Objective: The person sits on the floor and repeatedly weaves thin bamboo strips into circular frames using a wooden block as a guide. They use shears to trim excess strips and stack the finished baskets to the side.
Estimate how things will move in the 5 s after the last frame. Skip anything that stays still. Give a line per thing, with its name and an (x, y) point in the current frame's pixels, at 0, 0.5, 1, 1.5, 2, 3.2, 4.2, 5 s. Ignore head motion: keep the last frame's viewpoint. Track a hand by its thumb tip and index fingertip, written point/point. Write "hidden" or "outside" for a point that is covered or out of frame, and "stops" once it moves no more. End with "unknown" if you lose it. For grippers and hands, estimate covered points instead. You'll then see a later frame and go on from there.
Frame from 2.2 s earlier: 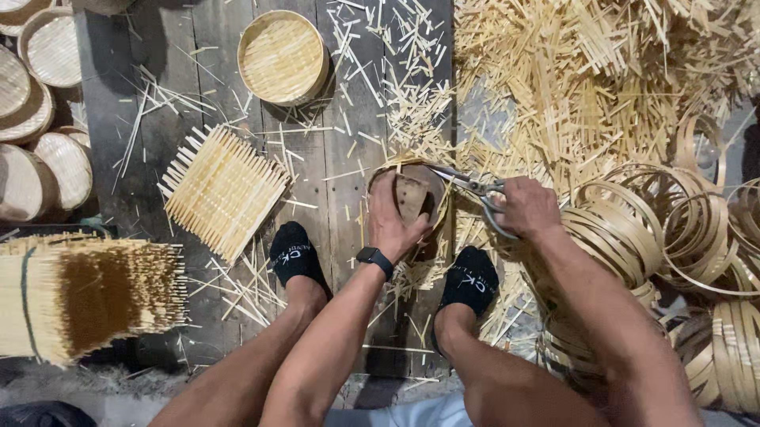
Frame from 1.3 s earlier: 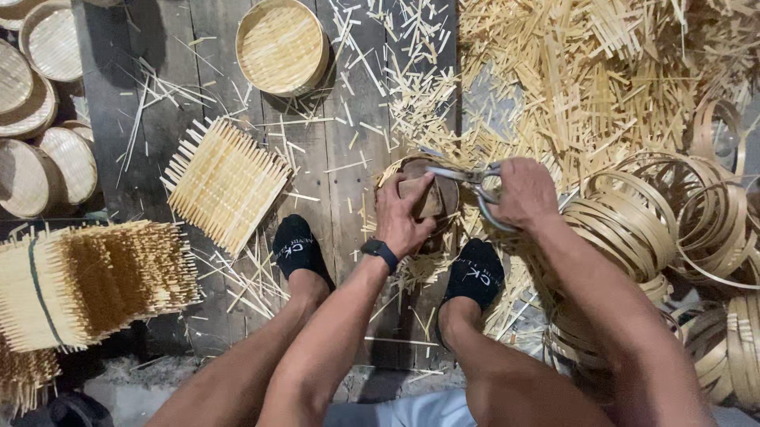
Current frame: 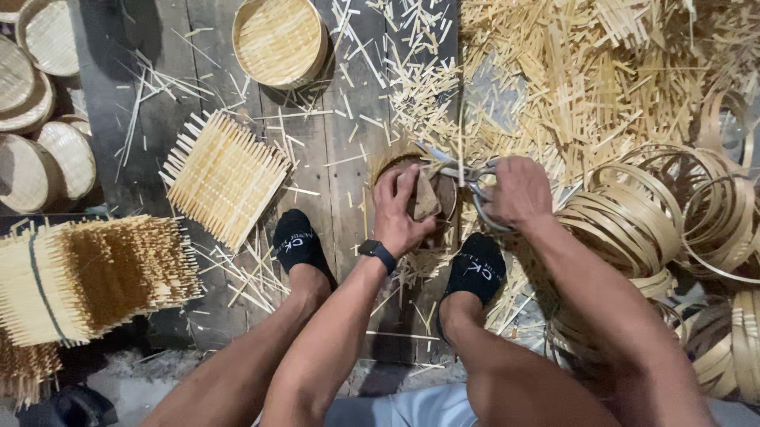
large metal shears: (469, 178) (478, 176) (470, 173) (465, 177) (527, 155) (521, 151) stops
round wooden mold with block handle: (420, 195) (412, 192) (415, 192) (414, 197) (405, 197) (421, 205) (433, 176) (448, 230)
round woven bamboo basket: (412, 192) (405, 190) (405, 190) (407, 195) (405, 194) (421, 207) (408, 175) (378, 177)
left hand: (431, 219)/(414, 163) (420, 215)/(405, 163) (414, 215)/(412, 164) (421, 230)/(431, 186) (377, 167)/(364, 159) (396, 202)/(401, 201) (407, 172)/(407, 159) (414, 205)/(409, 184)
right hand: (491, 195)/(509, 179) (493, 189)/(508, 181) (486, 188)/(504, 172) (484, 184)/(499, 174) (499, 186)/(555, 166) (452, 198)/(447, 203) (422, 186)/(444, 170) (461, 221)/(450, 210)

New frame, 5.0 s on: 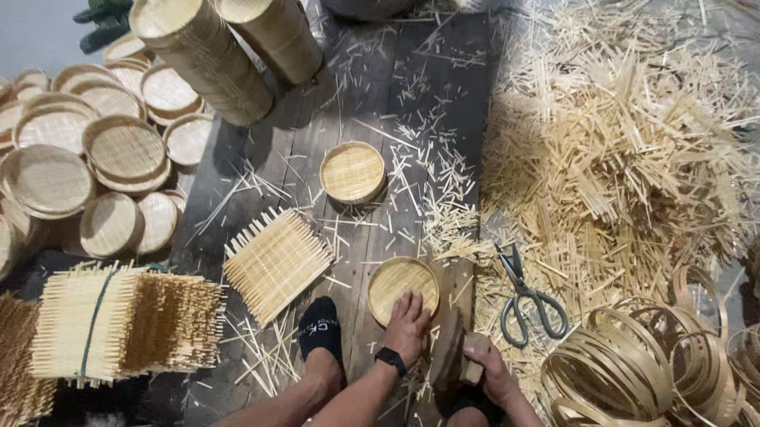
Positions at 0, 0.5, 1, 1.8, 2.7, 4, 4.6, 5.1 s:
round wooden mold with block handle: (457, 353) (462, 356) (465, 360) (428, 297) hidden hidden hidden hidden
round woven bamboo basket: (403, 292) (350, 170) stops
woven bamboo mat: (277, 264) (277, 264) (277, 264) (277, 259) (428, 301) (423, 311) stops
thin bamboo hoop: hidden hidden hidden hidden hidden (552, 348) (478, 418) (427, 293)
left hand: (429, 324)/(427, 304) (353, 212)/(362, 195) (355, 205)/(362, 192) (313, 279)/(296, 252) (400, 312)/(389, 288) (495, 337)/(495, 302) (429, 281)/(433, 336) (370, 261)/(392, 270)
right hand: (469, 346)/(459, 335) (480, 350)/(462, 340) (483, 356)/(464, 344) (460, 323)/(455, 337) (455, 309)/(461, 305) (623, 396)/(613, 382) (443, 341)/(454, 338) (503, 280)/(482, 279)

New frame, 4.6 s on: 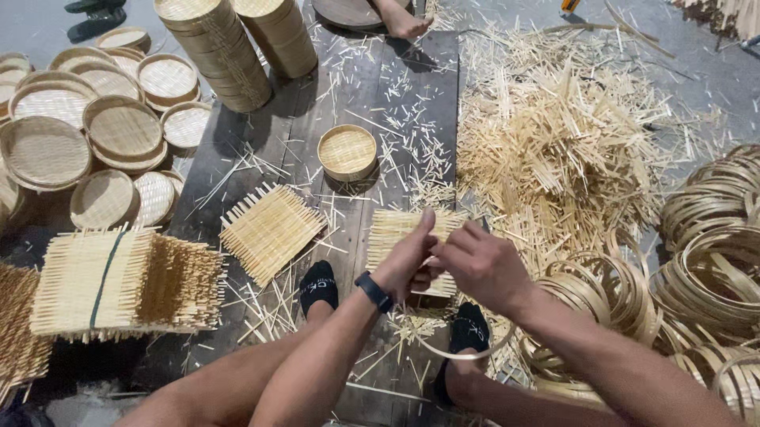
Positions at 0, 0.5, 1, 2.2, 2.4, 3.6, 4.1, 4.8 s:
woven bamboo mat: (410, 249) (410, 249) (410, 249) (410, 249) (410, 249) (429, 232) (418, 237) (420, 249)
thin bamboo hoop: (465, 311) (421, 230) (421, 280) (412, 260) (413, 259) (421, 264) (416, 260) (414, 263)
left hand: (425, 214)/(428, 256) (374, 207)/(391, 215) (395, 225)/(386, 242) (383, 248)/(377, 243) (384, 248)/(377, 244) (414, 229)/(414, 226) (412, 228)/(412, 232) (419, 240)/(411, 231)
right hand: (437, 256)/(445, 255) (480, 211)/(464, 217) (451, 228)/(461, 252) (440, 252)/(444, 247) (440, 252)/(445, 247) (392, 296)/(403, 259) (417, 239)/(421, 228) (478, 249)/(479, 246)

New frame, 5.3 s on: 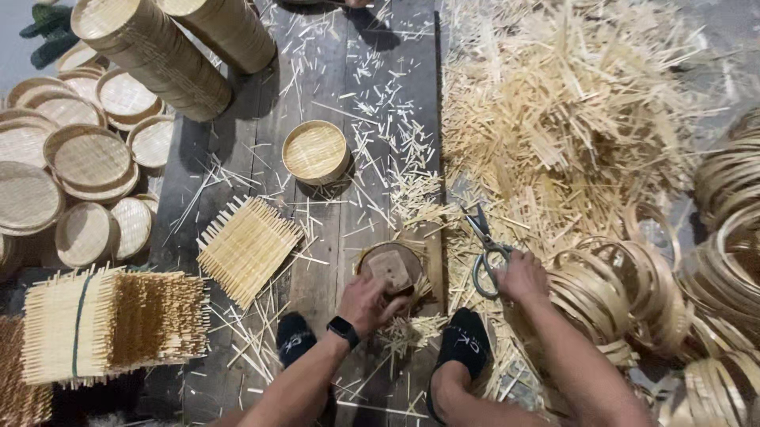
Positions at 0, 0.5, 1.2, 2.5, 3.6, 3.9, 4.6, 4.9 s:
large metal shears: (489, 248) (494, 261) (459, 268) (453, 264) (458, 270) (455, 271) (454, 267) (449, 266)
round wooden mold with block handle: (391, 269) (398, 257) (411, 268) (402, 274) (397, 268) stops
woven bamboo mat: (391, 273) (393, 260) (406, 270) (398, 273) stops
thin bamboo hoop: (391, 273) (393, 259) (406, 270) (398, 272) stops
left hand: (402, 303)/(390, 280) (413, 276)/(398, 239) (405, 296)/(406, 249) (403, 305)/(407, 251) (413, 292)/(390, 243) (407, 294)/(391, 245) (404, 289)/(414, 256) (399, 296)/(415, 267)
right hand: (493, 269)/(515, 255) (493, 293)/(505, 281) (483, 274)/(491, 268) (466, 273)/(472, 261) (464, 279)/(477, 265) (470, 278)/(476, 271) (470, 278)/(478, 273) (466, 276)/(472, 271)

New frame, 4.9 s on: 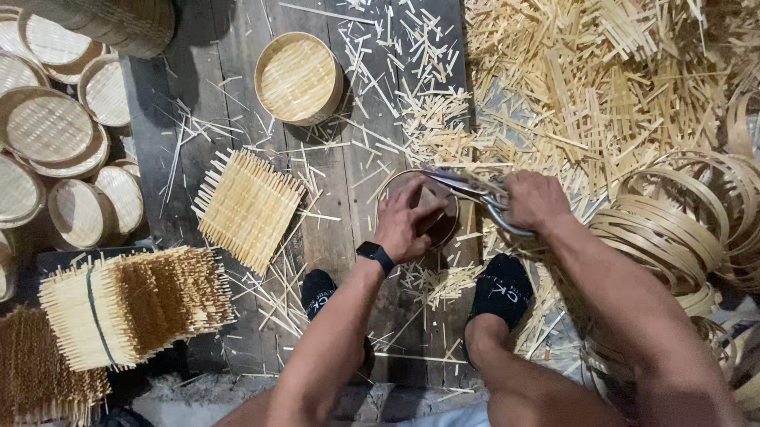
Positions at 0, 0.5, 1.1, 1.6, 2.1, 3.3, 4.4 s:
large metal shears: (483, 195) (544, 156) stops
round wooden mold with block handle: (423, 208) (424, 216) (439, 220) (442, 220) (437, 218) (465, 249) (461, 251)
woven bamboo mat: (419, 209) (423, 215) (439, 219) (442, 223) (437, 221) (388, 206) (288, 61)
thin bamboo hoop: (419, 209) (423, 215) (439, 219) (442, 223) (437, 221) (388, 206) (288, 61)
left hand: (426, 239)/(442, 204) (409, 177)/(406, 174) (421, 173)/(415, 167) (408, 215)/(403, 215) (418, 233)/(423, 242) (422, 240)/(412, 205) (336, 120)/(329, 96)
right hand: (504, 204)/(511, 196) (489, 194)/(506, 175) (483, 193)/(489, 194) (471, 215)/(478, 214) (463, 238)/(465, 243) (484, 268)/(470, 235) (481, 268)/(471, 231)

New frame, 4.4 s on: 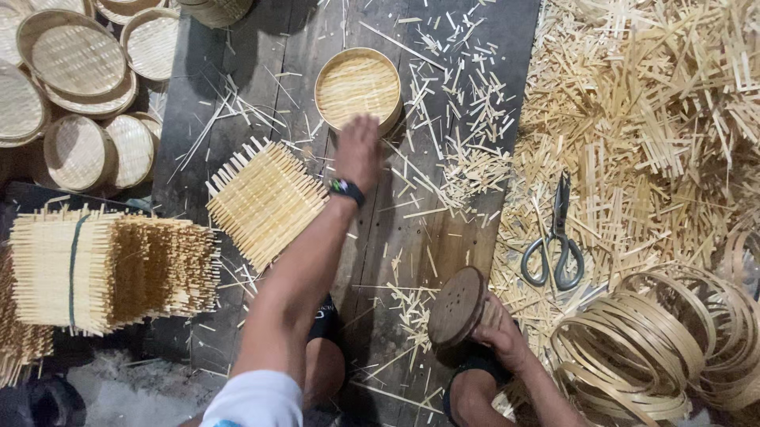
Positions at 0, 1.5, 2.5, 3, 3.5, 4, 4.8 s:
woven bamboo mat: (357, 90) (358, 106) stops
thin bamboo hoop: (357, 90) (358, 106) stops
woven bamboo mat: (266, 202) (426, 258) (441, 306) stops
thin bamboo hoop: hidden hidden hidden outside outside outside (715, 379)
left hand: (379, 153)/(380, 130) (421, 295)/(422, 270) (336, 249)/(324, 233) (323, 242)/(319, 230) (411, 277)/(410, 257) (429, 307)/(432, 287) (626, 340)/(631, 299)
right hand: (478, 331)/(473, 291) (468, 265)/(476, 257) outside outside outside outside outside

